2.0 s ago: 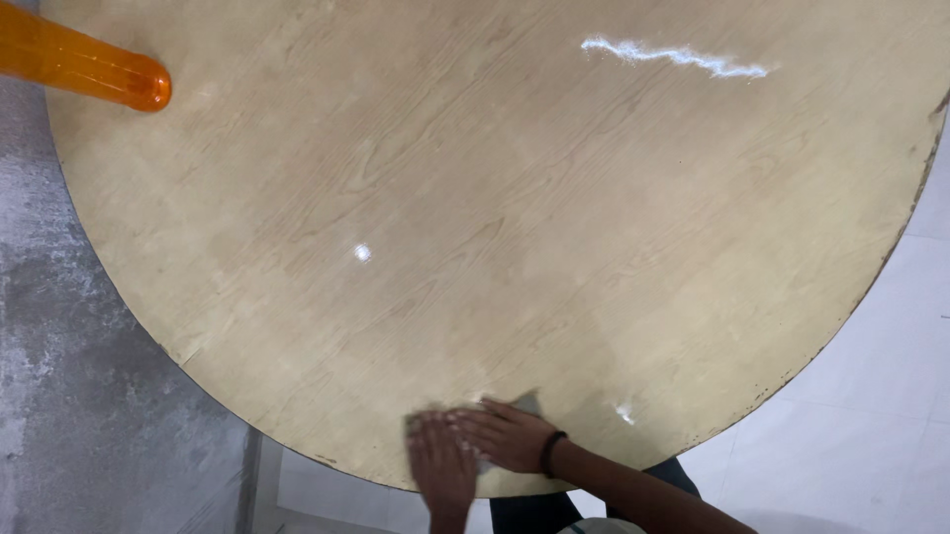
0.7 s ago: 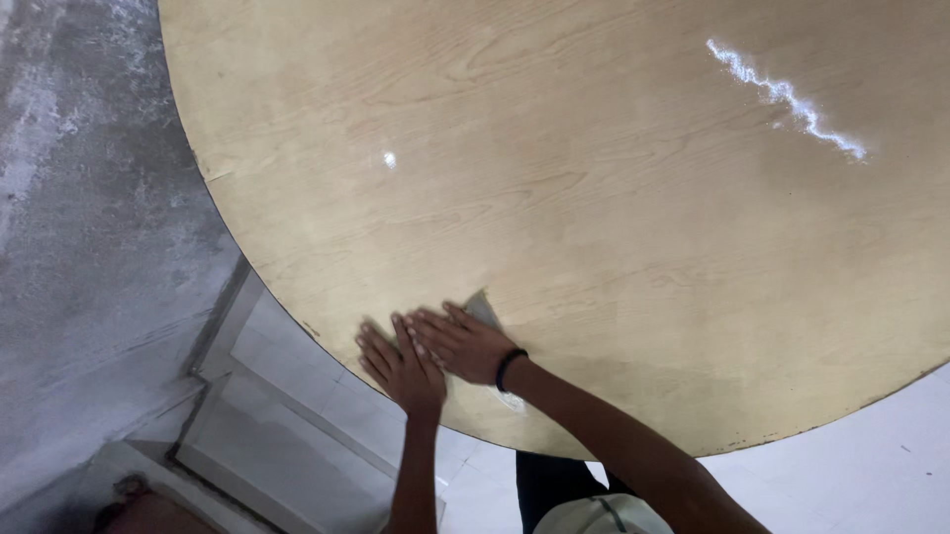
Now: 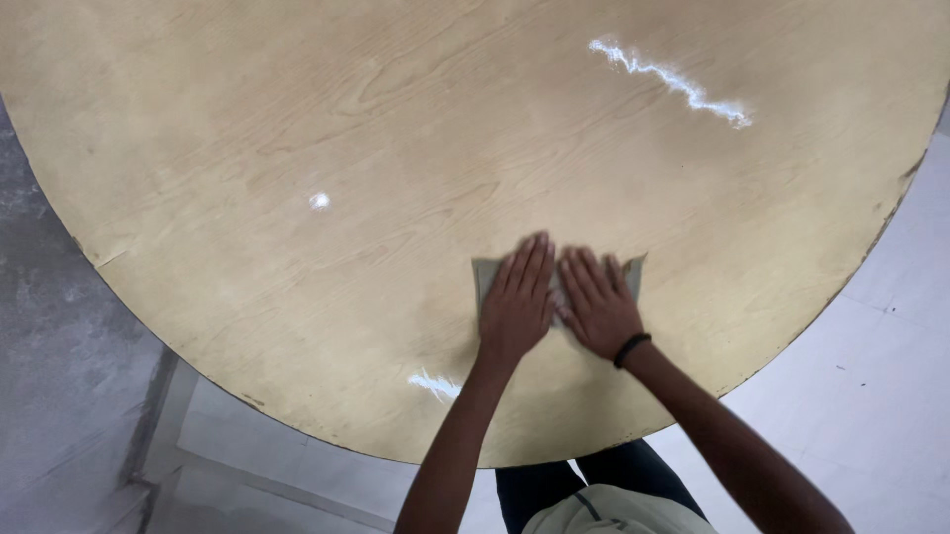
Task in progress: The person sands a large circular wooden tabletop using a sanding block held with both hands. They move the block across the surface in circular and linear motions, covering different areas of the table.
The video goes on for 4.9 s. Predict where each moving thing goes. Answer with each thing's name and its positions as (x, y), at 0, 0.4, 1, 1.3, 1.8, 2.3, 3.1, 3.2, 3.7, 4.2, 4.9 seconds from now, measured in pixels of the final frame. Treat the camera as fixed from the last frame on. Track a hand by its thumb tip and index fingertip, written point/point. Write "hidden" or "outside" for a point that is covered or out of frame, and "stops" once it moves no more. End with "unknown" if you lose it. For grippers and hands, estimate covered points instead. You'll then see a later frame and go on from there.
folded gray-green sanding cloth: (558, 294) (489, 367) (644, 310) (534, 430) (545, 223) (663, 363) (544, 167) (543, 164) (572, 184) (627, 396) (571, 250)
left hand: (556, 292)/(546, 245) (479, 358)/(444, 330) (643, 310)/(648, 263) (532, 430)/(516, 394) (542, 211)/(517, 172) (667, 356)/(675, 316) (536, 145)/(513, 106) (536, 141)/(514, 102) (564, 166)/(538, 125) (626, 401)/(601, 365) (564, 246)/(523, 223)
right hand: (560, 306)/(566, 261) (488, 376)/(472, 335) (641, 325)/(659, 281) (542, 453)/(528, 412) (542, 231)/(540, 186) (652, 373)/(673, 334) (544, 169)/(540, 122) (543, 170)/(539, 122) (571, 192)/(562, 142) (627, 406)/(614, 363) (569, 255)/(551, 208)

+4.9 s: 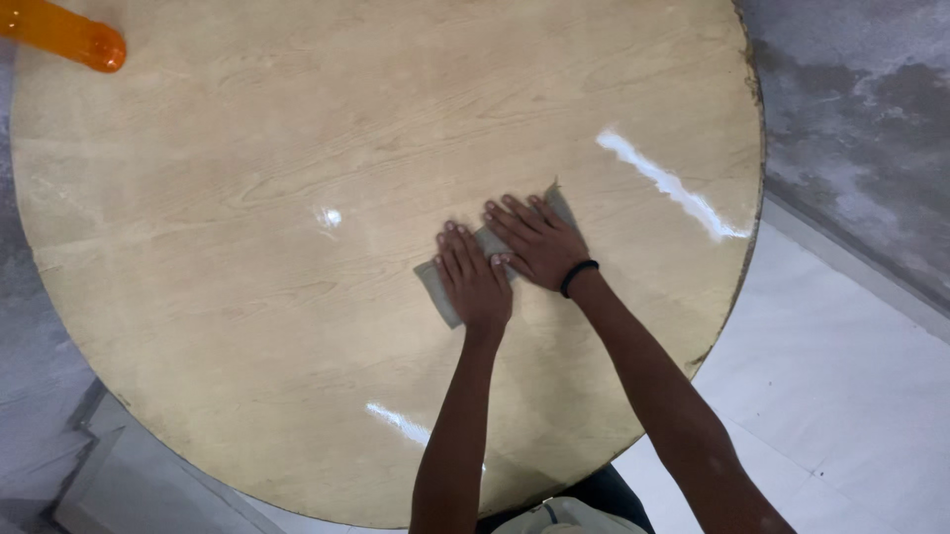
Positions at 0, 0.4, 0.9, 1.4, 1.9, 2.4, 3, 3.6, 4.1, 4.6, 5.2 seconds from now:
folded gray-green sanding cloth: (502, 257) (593, 307) (575, 381) (525, 268) (661, 298) (523, 285) (633, 235) (630, 321) (628, 219) (723, 112) (771, 283)
left hand: (497, 252)/(462, 224) (592, 319)/(592, 281) (572, 387)/(548, 360) (520, 262)/(486, 240) (660, 309)/(658, 271) (519, 286)/(489, 265) (636, 243)/(629, 201) (625, 327)/(608, 295) (628, 211)/(592, 187) (720, 115)/(681, 84) (780, 295)/(737, 268)
right hand: (498, 260)/(488, 214) (599, 321)/(602, 278) (577, 388)/(555, 352) (519, 266)/(491, 229) (664, 308)/(666, 265) (523, 287)/(496, 255) (637, 241)/(634, 194) (634, 330)/(617, 290) (630, 214)/(601, 181) (731, 115)/(701, 74) (786, 297)/(746, 261)

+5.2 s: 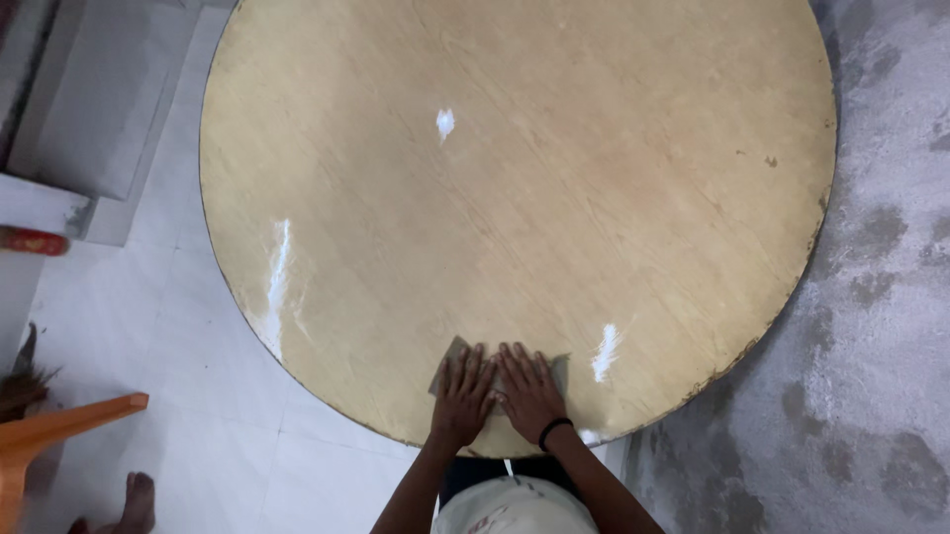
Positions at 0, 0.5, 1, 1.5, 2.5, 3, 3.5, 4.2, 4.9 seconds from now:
folded gray-green sanding cloth: (499, 381) (525, 272) (568, 380) (484, 279) (455, 262) (568, 295) (417, 246) (450, 327) (473, 231)
left hand: (497, 393)/(493, 356) (529, 268)/(527, 232) (558, 405)/(571, 373) (477, 303)/(478, 271) (460, 238)/(453, 203) (590, 292)/(594, 248) (425, 228)/(399, 193) (464, 339)/(464, 291) (497, 224)/(480, 181)
right hand: (497, 395)/(500, 356) (529, 270)/(535, 232) (559, 406)/(580, 365) (481, 294)/(488, 253) (459, 270)/(469, 230) (569, 309)/(596, 276) (426, 257)/(420, 217) (461, 343)/(474, 301) (485, 233)/(493, 193)

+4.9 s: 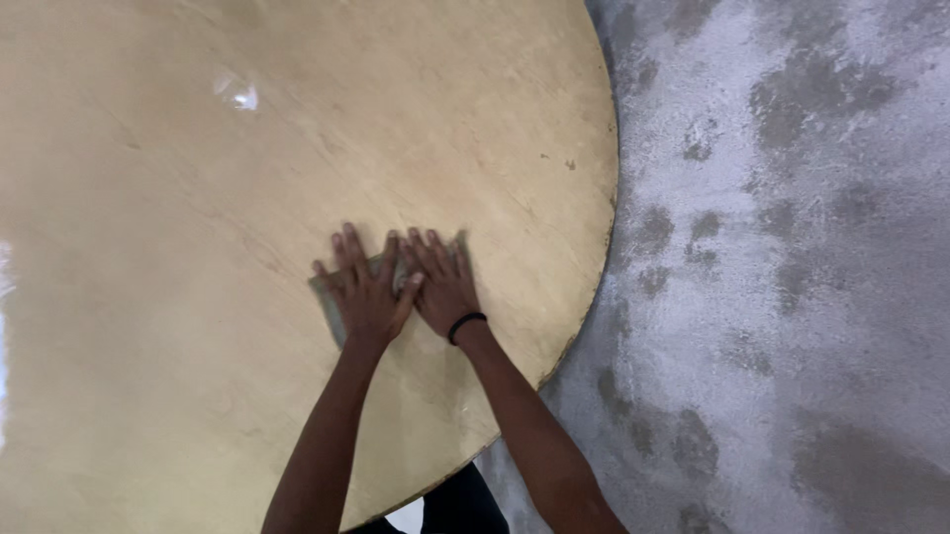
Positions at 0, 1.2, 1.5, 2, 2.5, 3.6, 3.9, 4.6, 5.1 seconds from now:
folded gray-green sanding cloth: (393, 286) (496, 245) (532, 297) (521, 291) (515, 264) (549, 149) (500, 280) (472, 308) (466, 321)
left hand: (420, 275)/(392, 232) (501, 226)/(499, 186) (537, 287)/(540, 248) (524, 282)/(521, 244) (518, 249)/(514, 211) (551, 134)/(559, 93) (495, 269)/(497, 231) (463, 327)/(450, 299) (414, 339)/(421, 329)
right hand: (406, 284)/(407, 239) (505, 238)/(513, 197) (539, 297)/(548, 259) (530, 291)/(532, 252) (524, 260)/(526, 220) (553, 152)/(569, 111) (499, 283)/(510, 244) (468, 312)/(476, 276) (472, 333)/(475, 307)

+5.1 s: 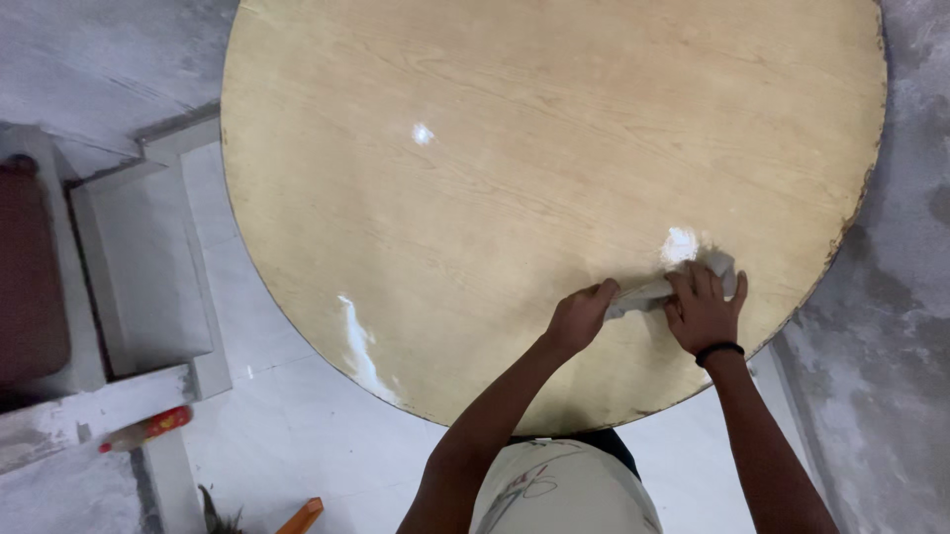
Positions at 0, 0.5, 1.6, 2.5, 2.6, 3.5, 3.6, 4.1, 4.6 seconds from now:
folded gray-green sanding cloth: (661, 288) (434, 402) (210, 207) (274, 226) (275, 230) outside outside (248, 36) (250, 84)
left hand: (603, 303)/(611, 294) (373, 401)/(374, 388) (136, 214)/(143, 207) (236, 237)/(261, 192) (234, 231)/(265, 187) (192, 35)/outside (210, 4)/outside (239, 45)/(273, 8) (234, 101)/(277, 67)
right hand: (668, 304)/(670, 276) (490, 403)/(493, 392) (267, 264)/(265, 250) (259, 219)/(303, 221) (263, 214)/(311, 226) outside outside (256, 33)/(295, 44) (254, 83)/(294, 96)

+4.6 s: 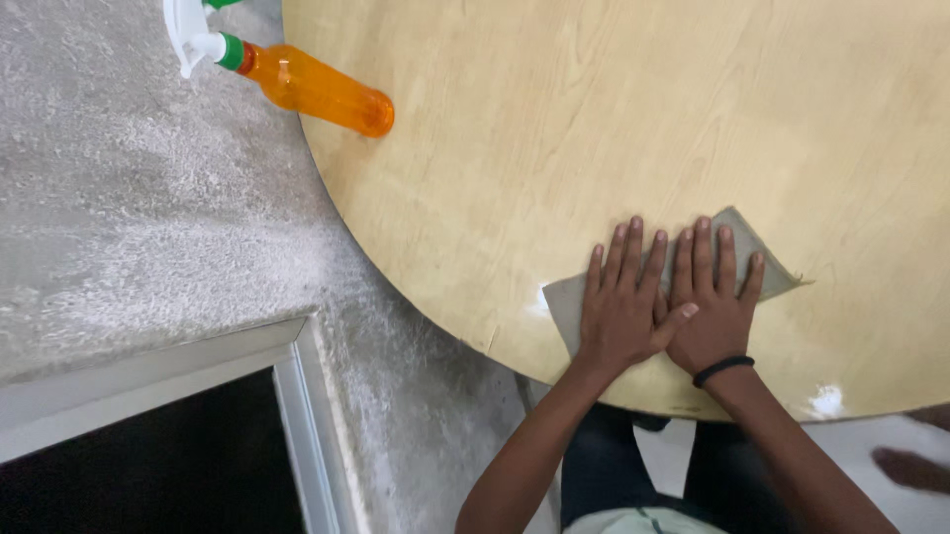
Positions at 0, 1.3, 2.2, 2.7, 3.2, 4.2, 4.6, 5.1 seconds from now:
folded gray-green sanding cloth: (668, 286) (678, 88) (773, 62) (709, 104) outside outside outside outside
left hand: (697, 308)/(661, 236) (690, 108)/(632, 33) (772, 105)/(748, 12) (732, 129)/(674, 47) outside outside outside outside
right hand: (659, 289)/(689, 234) (715, 140)/(669, 64) (811, 80)/(782, 10) (741, 116)/(697, 63) outside (556, 8)/outside outside (506, 12)/outside

